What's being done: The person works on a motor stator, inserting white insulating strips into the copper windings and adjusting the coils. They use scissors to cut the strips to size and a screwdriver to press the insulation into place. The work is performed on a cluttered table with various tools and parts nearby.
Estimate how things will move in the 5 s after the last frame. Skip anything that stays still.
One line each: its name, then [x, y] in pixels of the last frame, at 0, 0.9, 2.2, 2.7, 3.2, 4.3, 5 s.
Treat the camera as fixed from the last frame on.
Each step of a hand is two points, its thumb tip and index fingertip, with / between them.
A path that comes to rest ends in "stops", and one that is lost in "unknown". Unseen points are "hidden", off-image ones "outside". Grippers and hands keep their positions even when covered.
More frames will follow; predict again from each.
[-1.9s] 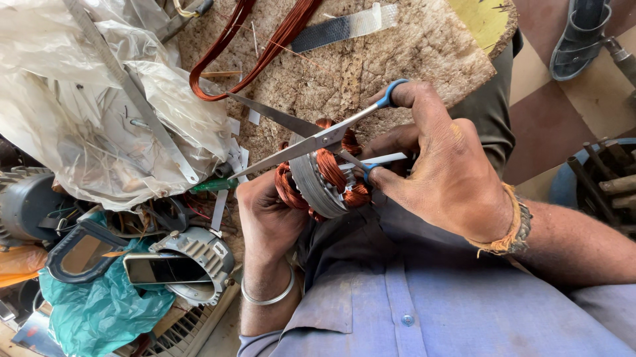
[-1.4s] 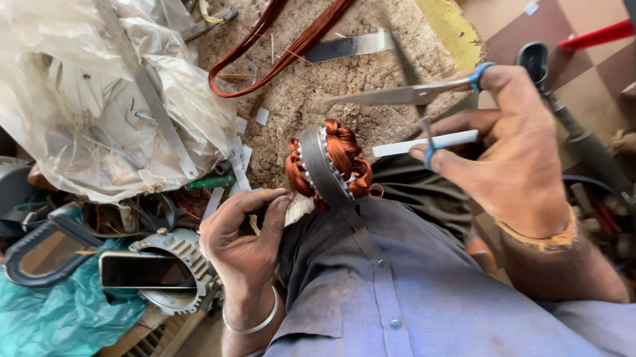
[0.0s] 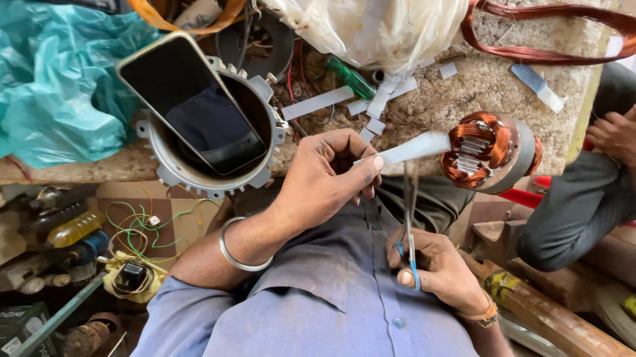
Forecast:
blue-handled scissors: [409, 226] [396, 213] [394, 206] [390, 205] [390, 210] [434, 155] [434, 126]
white insulating strip: [405, 151] [415, 151] [416, 152] [412, 150] [386, 103] [385, 120] [392, 134]
short white insulating piece: hidden hidden hidden hidden hidden [388, 165] [385, 150]
left hand: [381, 163]/[376, 170] [387, 158]/[385, 163] [389, 157]/[386, 162] [401, 150]/[394, 157] [374, 122]/[377, 127] [366, 141]/[370, 138] [367, 162]/[375, 151]
right hand: [398, 279]/[396, 267] [394, 265]/[400, 258] [391, 254]/[406, 253] [389, 251]/[404, 250] [388, 257]/[401, 256] [392, 169]/[434, 140] [388, 159]/[431, 133]

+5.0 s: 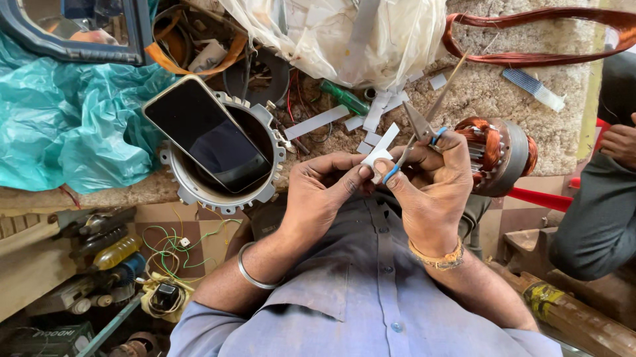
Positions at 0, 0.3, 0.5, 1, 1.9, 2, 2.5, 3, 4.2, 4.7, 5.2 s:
blue-handled scissors: [421, 133] [422, 129] [422, 132] [408, 212] [413, 210] [413, 210] [413, 207] [431, 226] hidden [304, 87] [304, 87]
white insulating strip: [384, 144] [382, 142] [386, 146] [381, 140] [401, 176] [402, 175] [404, 172] [395, 144] [406, 85] [430, 214] [412, 217]
short white insulating piece: [379, 159] [377, 158] [373, 158] [368, 149] [391, 179] [391, 179] [393, 176] hidden hidden hidden hidden
left hand: [364, 171]/[371, 161] [362, 171]/[369, 163] [359, 169]/[365, 161] [358, 160]/[363, 155] [379, 188]/[382, 184] [380, 188]/[382, 184] [381, 184]/[383, 183] [381, 156]/[381, 146] [384, 124]/[383, 117] [412, 210]/[411, 200] [404, 230]/[404, 217]
right hand: [382, 167]/[420, 140] [380, 166]/[419, 136] [382, 167]/[418, 141] [400, 266]/[402, 254] [417, 262]/[422, 255] [417, 261]/[423, 255] [411, 253]/[429, 251] [424, 270]/[437, 265] [372, 240]/[368, 220] [432, 237]/[446, 232] [418, 226]/[429, 211]

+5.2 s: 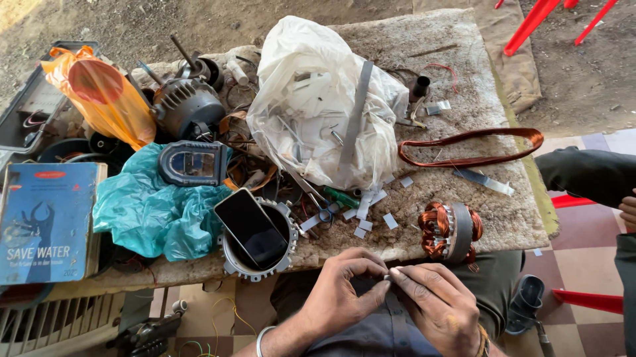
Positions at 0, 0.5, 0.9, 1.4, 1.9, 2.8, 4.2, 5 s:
white insulating strip: [388, 277] [394, 281] [397, 284] [415, 292] [508, 219] [499, 222] stops
left hand: [384, 290]/[384, 279] [388, 292]/[392, 268] [382, 292]/[395, 279] [402, 292]/[402, 279] [400, 280]/[402, 269] [463, 321]/[469, 307] [441, 259]/[445, 240] [437, 264]/[439, 246]
right hand: [399, 288]/[396, 269] [403, 288]/[403, 271] [405, 291]/[405, 278] [433, 291]/[439, 282] [511, 223]/[524, 212] [478, 328]/[486, 312] [488, 258]/[481, 238] [490, 253]/[485, 237]

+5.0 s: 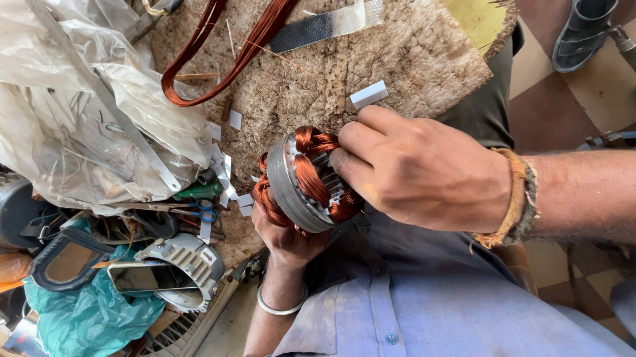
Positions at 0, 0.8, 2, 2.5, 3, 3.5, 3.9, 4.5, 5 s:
left hand: [333, 201]/[315, 185] [327, 204]/[315, 186] [324, 207]/[314, 199] [324, 210]/[313, 198] [325, 209]/[313, 193] [328, 211]/[315, 192] [327, 214]/[314, 198] [326, 210]/[312, 196] [327, 208]/[317, 197]
right hand: [365, 179]/[349, 152] [370, 180]/[359, 162] [365, 172]/[364, 164] [359, 172]/[365, 165] [363, 172]/[357, 165] [356, 176]/[332, 159] [365, 176]/[350, 165] [371, 171]/[362, 166] [368, 170]/[346, 159]

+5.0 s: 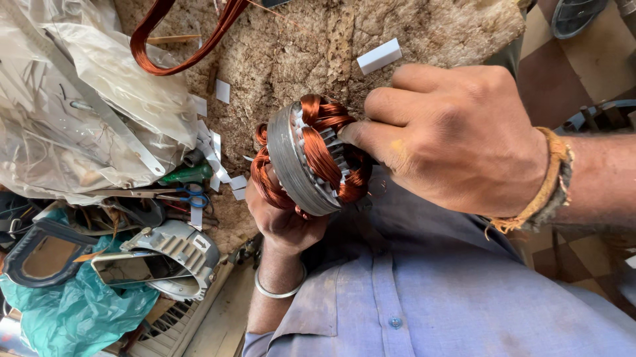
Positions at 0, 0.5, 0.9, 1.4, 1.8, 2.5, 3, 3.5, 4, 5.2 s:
motor stator with copper windings: [310, 157] [305, 156] [311, 142] [309, 137] [292, 135] [314, 115] [313, 115] [305, 132] [291, 136] [302, 102]
left hand: [331, 186]/[321, 174] [326, 182]/[318, 167] [325, 178]/[317, 161] [330, 182]/[302, 165] [334, 186]/[299, 165] [322, 194]/[298, 166] [311, 196]/[276, 172] [317, 204]/[281, 183] [313, 199]/[280, 181] [299, 200]/[277, 176]
right hand: [381, 142]/[356, 130] [380, 153]/[351, 133] [357, 135]/[339, 124] [372, 130]/[348, 134] [363, 126]/[334, 119] [367, 88]/[347, 79] [375, 84]/[356, 83] [362, 106]/[351, 108] [359, 117]/[324, 115] [321, 76]/[295, 73]

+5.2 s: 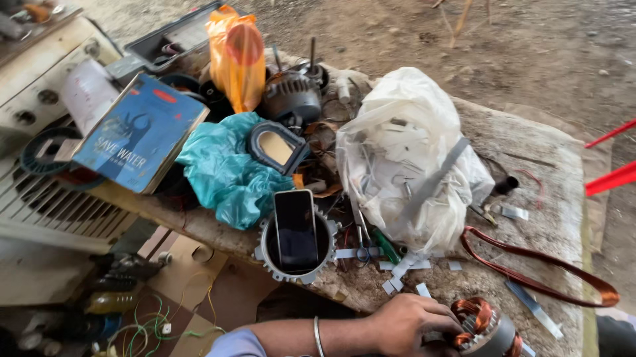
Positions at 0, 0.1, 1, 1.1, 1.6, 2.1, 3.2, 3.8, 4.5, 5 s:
motor stator with copper windings: [487, 331] [489, 330] [492, 344] [492, 345] [492, 352] [494, 352] [493, 352] [490, 345] [495, 349] [498, 349]
left hand: outside/[460, 337] outside/[458, 336] outside/[464, 342] outside/[462, 342] outside/[469, 350] outside/[467, 347] [460, 331]/[482, 321] [456, 331]/[479, 319] [458, 336]/[472, 325] [455, 344]/[453, 334]
right hand: [467, 326]/[465, 311] [463, 321]/[460, 306] outside outside outside outside outside/[518, 356] outside/[508, 346] outside/[520, 347] outside/[518, 348]

